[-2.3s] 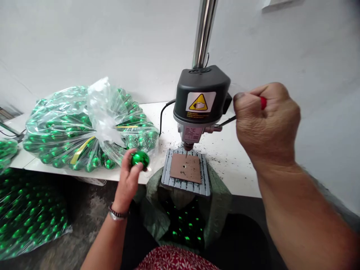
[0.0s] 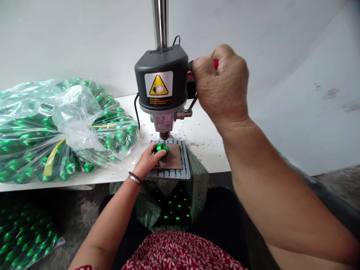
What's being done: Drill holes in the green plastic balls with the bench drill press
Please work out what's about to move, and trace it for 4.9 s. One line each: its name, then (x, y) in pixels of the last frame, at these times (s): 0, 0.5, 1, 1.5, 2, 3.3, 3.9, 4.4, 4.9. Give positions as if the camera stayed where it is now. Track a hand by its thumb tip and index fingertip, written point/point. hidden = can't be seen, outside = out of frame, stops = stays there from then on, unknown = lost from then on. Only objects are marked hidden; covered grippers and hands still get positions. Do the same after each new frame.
drill press lever with red grip: (196, 97) (196, 97) (198, 105) (195, 116) (194, 121) (200, 106) (200, 104) (199, 107) (198, 108)
left hand: (165, 151)/(162, 145) (170, 157)/(165, 145) (171, 158)/(165, 147) (171, 158)/(165, 147) (171, 158)/(166, 147) (170, 164)/(167, 151) (112, 155)/(118, 151) (125, 144)/(120, 137) (144, 169)/(147, 157)
right hand: (196, 58)/(210, 72) (196, 62)/(210, 74) (200, 79)/(207, 92) (200, 106)/(205, 112) (201, 119)/(202, 126) (206, 74)/(206, 98) (202, 75)/(203, 93) (203, 83)/(206, 95) (203, 81)/(206, 96)

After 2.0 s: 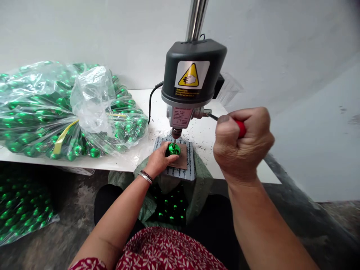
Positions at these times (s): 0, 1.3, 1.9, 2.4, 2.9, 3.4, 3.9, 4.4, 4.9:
drill press lever with red grip: (217, 119) (227, 103) (226, 102) (225, 104) (224, 105) (225, 105) (224, 106) (223, 109) (218, 117)
shiny green plastic ball: hidden hidden hidden hidden (155, 159) (165, 148) (170, 149) (172, 150) (173, 151)
left hand: (177, 156)/(173, 145) (175, 161)/(174, 148) (119, 144)/(125, 141) (133, 135)/(128, 128) (152, 161)/(155, 151) (169, 148)/(166, 142) (173, 152)/(170, 144) (175, 156)/(171, 144) (176, 156)/(171, 144)
right hand: (226, 118)/(224, 126) (245, 68)/(235, 96) (240, 69)/(231, 91) (239, 77)/(235, 93) (239, 76)/(236, 94) (239, 75)/(236, 95) (238, 73)/(233, 94) (234, 88)/(232, 101) (226, 112)/(228, 122)

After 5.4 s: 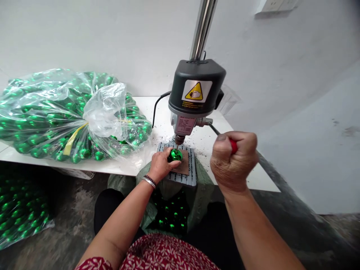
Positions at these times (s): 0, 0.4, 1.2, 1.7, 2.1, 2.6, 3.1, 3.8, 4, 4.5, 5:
drill press lever with red grip: (218, 133) (219, 129) (228, 108) (227, 109) (227, 109) (227, 109) (227, 110) (228, 112) (226, 116) (222, 124) (220, 129)
shiny green plastic ball: hidden hidden hidden hidden (153, 168) (165, 154) (171, 153) (175, 156) stops
left hand: (179, 162)/(174, 150) (179, 162)/(176, 151) (126, 144)/(129, 141) (138, 146)/(134, 137) (145, 163)/(152, 157) (169, 156)/(166, 147) (174, 158)/(171, 145) (178, 163)/(177, 149) stops
right hand: (221, 136)/(221, 140) (227, 125)/(226, 130) (236, 77)/(233, 97) (236, 82)/(234, 97) (237, 80)/(236, 98) (236, 82)/(239, 97) (233, 80)/(243, 97) (239, 84)/(240, 103) (237, 95)/(234, 110) (230, 115)/(232, 122) (228, 128)/(227, 132)

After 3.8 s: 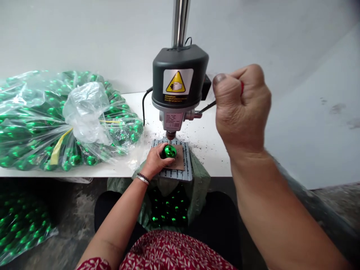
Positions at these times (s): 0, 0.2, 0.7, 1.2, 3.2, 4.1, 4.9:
drill press lever with red grip: (214, 103) (212, 108) (208, 117) (207, 122) (214, 100) (213, 101) (212, 103)
left hand: (172, 159)/(170, 145) (172, 160)/(170, 145) (173, 160)/(171, 146) (173, 160)/(170, 146) (136, 147)/(132, 138) (165, 153)/(158, 141) (168, 152)/(165, 142)
right hand: (221, 71)/(225, 92) (220, 84)/(220, 100) (215, 107)/(218, 114) (215, 121)/(215, 124) (221, 72)/(220, 85) (215, 71)/(225, 86) (216, 68)/(228, 84)

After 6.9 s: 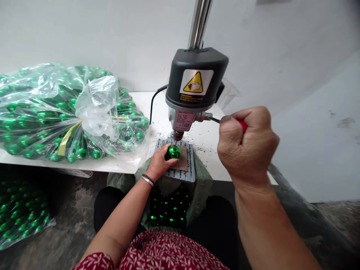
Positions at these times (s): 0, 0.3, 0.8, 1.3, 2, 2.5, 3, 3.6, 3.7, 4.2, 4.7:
drill press lever with red grip: (219, 121) (218, 124) (214, 133) (227, 108) (226, 108) (226, 109) (222, 112) (223, 111) (223, 111) (222, 100) (221, 100)
shiny green plastic ball: hidden hidden hidden hidden hidden hidden hidden (150, 159) (155, 158) (166, 150) (168, 149)
left hand: (176, 160)/(174, 145) (176, 160)/(174, 146) (177, 160)/(174, 146) (170, 167)/(176, 153) (131, 140)/(137, 139) (141, 135)/(140, 126) (145, 137)/(143, 131) (144, 152)/(147, 150) (154, 154)/(153, 148) (171, 153)/(165, 147) (172, 154)/(169, 145)
right hand: (227, 118)/(228, 126) (224, 124)/(226, 131) (216, 137)/(219, 141) (234, 87)/(238, 96) (236, 86)/(237, 98) (235, 88)/(237, 99) (233, 91)/(234, 102) (235, 92)/(236, 103) (237, 91)/(237, 103) (235, 61)/(246, 73) (233, 59)/(246, 70)

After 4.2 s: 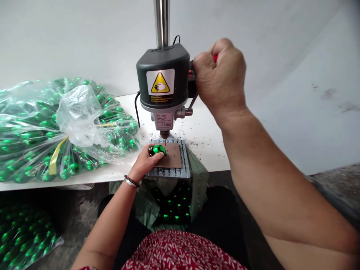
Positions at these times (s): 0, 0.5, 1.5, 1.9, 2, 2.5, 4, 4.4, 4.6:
drill press lever with red grip: (196, 96) (196, 96) (195, 98) (195, 98) (196, 98) (200, 100) (193, 122) (193, 126) (197, 111)
shiny green plastic ball: (158, 151) (160, 150) (164, 149) (164, 150) (165, 150) (166, 152) stops
left hand: (163, 153)/(157, 148) (164, 154)/(161, 146) (169, 153)/(167, 149) (168, 156)/(165, 145) (168, 157)/(166, 144) (170, 159)/(166, 144) (171, 159)/(168, 148) stops
right hand: (200, 57)/(211, 67) (199, 55)/(211, 64) (200, 54)/(213, 63) (200, 56)/(212, 65) (201, 54)/(212, 65) (200, 75)/(213, 81) (199, 118)/(201, 129) (195, 128)/(198, 138) (197, 91)/(205, 109)

